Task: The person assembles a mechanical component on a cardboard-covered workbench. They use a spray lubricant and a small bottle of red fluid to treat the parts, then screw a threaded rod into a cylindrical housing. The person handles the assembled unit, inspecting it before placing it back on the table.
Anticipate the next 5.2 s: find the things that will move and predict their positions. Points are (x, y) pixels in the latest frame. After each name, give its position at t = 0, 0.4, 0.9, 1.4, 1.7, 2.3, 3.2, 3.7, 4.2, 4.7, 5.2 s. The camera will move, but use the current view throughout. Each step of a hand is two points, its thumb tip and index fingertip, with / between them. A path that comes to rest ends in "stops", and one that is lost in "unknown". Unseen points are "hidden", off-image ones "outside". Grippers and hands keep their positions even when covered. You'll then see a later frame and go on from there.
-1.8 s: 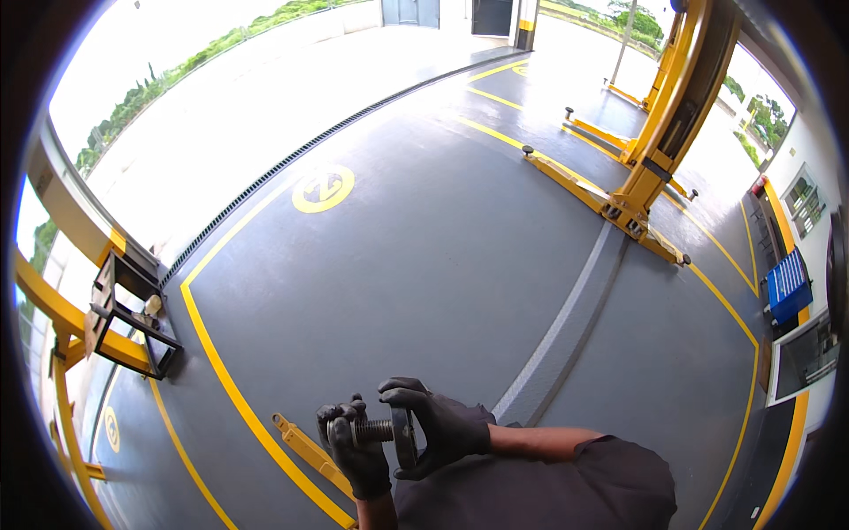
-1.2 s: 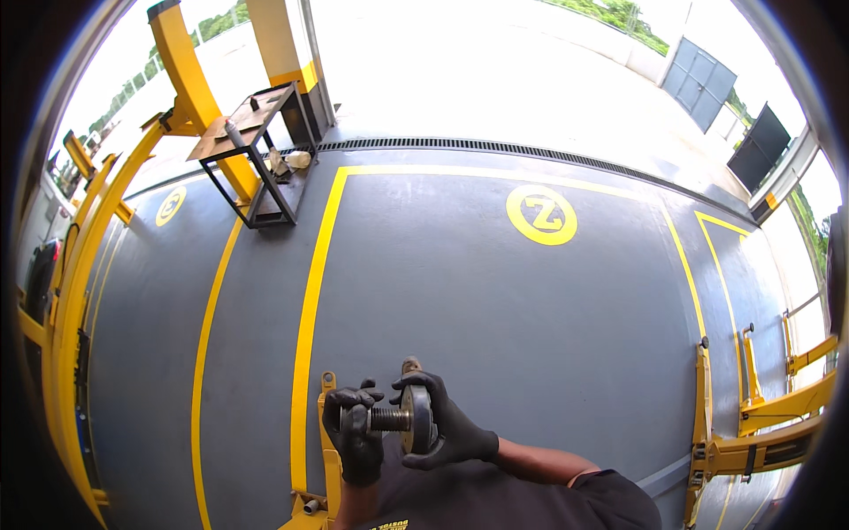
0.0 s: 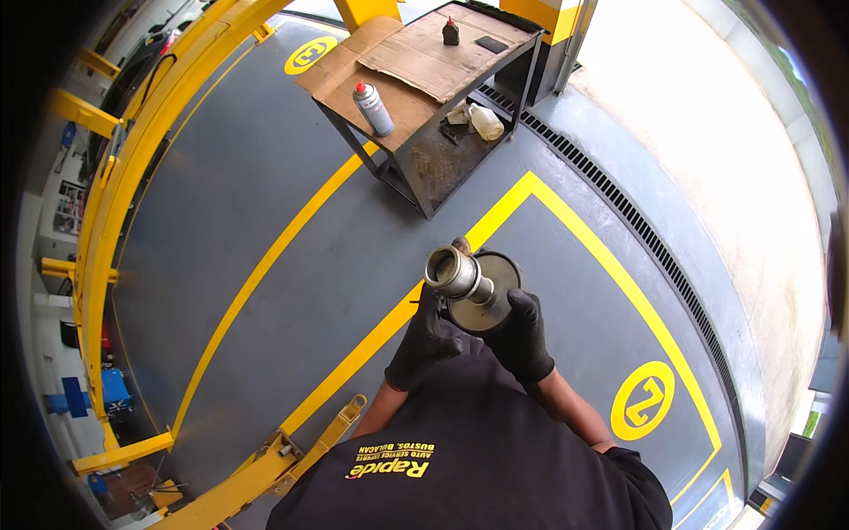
round lift pad with threaded metal stem: (474, 285) (460, 113) (442, 67) (446, 80) (443, 80) (438, 87) (441, 80) stops
dark sandpaper piece: (491, 44) (491, 44) (491, 44) (492, 55) (487, 58) (462, 69) stops
left hand: (464, 344)/(448, 269) (477, 142)/(436, 101) (434, 71)/(425, 74) (455, 86)/(428, 73) (435, 74)/(417, 73) (424, 77)/(417, 81) (427, 72)/(420, 76) stops
right hand: (489, 303)/(473, 285) (469, 114)/(462, 120) (459, 66)/(446, 72) (487, 58)/(498, 52) (483, 59)/(491, 56) (454, 68)/(448, 71) (446, 70)/(447, 74) stops

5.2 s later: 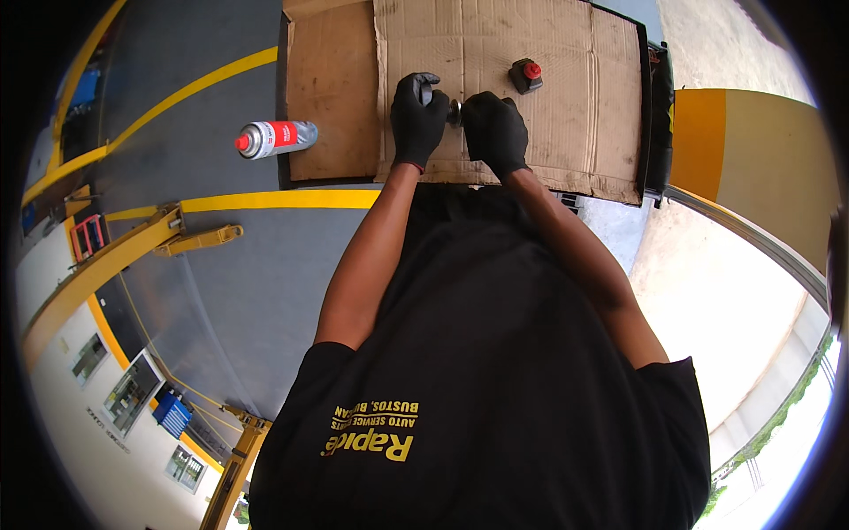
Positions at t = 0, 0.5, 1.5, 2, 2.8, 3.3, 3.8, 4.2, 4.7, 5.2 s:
dark sandpaper piece: (471, 136) hidden hidden (472, 139) (476, 134) (472, 142) (474, 127) (475, 138) (489, 130) (474, 138)
left hand: (435, 91)/(431, 80) (464, 115)/(450, 97) (460, 112)/(458, 107) (456, 131)/(456, 111) (457, 134)/(455, 109) (456, 139)/(455, 111) (457, 140)/(458, 114) (457, 145)/(458, 119) (457, 145)/(457, 118) (448, 124)/(414, 93)

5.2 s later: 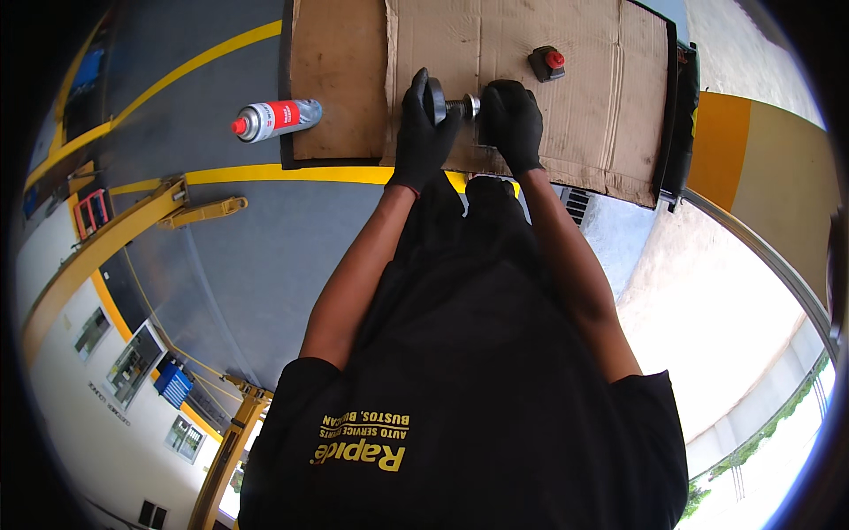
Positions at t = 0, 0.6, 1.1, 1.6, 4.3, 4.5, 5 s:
round lift pad with threaded metal stem: (450, 105) (386, 152) (213, 279) (143, 231) (75, 212) (72, 211) (66, 200)
dark sandpaper piece: (486, 123) (469, 114) (184, 248) (118, 218) (69, 214) (66, 212) (61, 199)
left hand: (458, 108)/(424, 74) (361, 151)/(361, 125) (200, 273)/(203, 248) (142, 229)/(140, 221) (74, 210)/(75, 211) (72, 211)/(73, 211) (66, 200)/(66, 200)
right hand: (492, 93)/(495, 90) (484, 91)/(483, 73) (179, 237)/(170, 227) (115, 214)/(116, 213) (67, 211)/(68, 211) (64, 209)/(65, 209) (60, 198)/(61, 197)

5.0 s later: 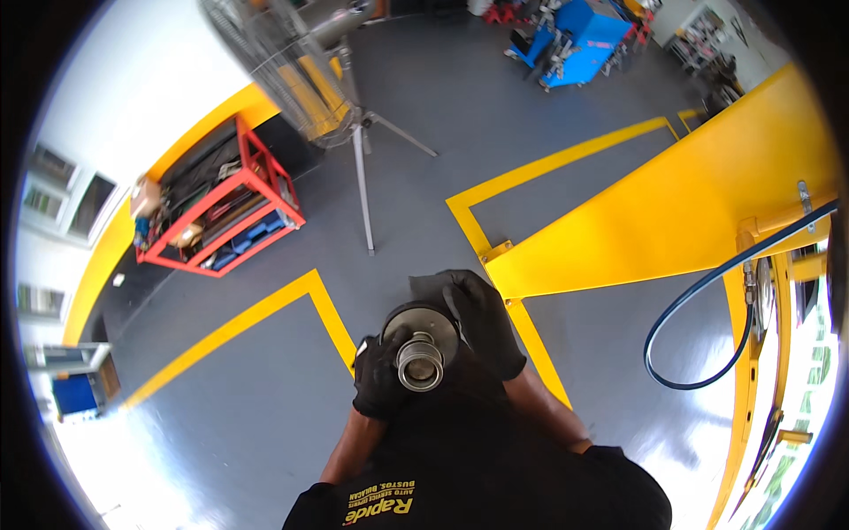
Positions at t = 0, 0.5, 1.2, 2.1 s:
round lift pad with threaded metal stem: (419, 348) (417, 151) (565, 55) (646, 62)
dark sandpaper piece: (427, 290) (438, 121) (581, 56) (655, 66)
left hand: (424, 360)/(408, 330) (422, 154)/(417, 138) (562, 48)/(569, 59) (646, 60)/(645, 62)
right hand: (448, 293)/(441, 282) (480, 92)/(474, 90) (630, 67)/(624, 65) (686, 74)/(683, 73)

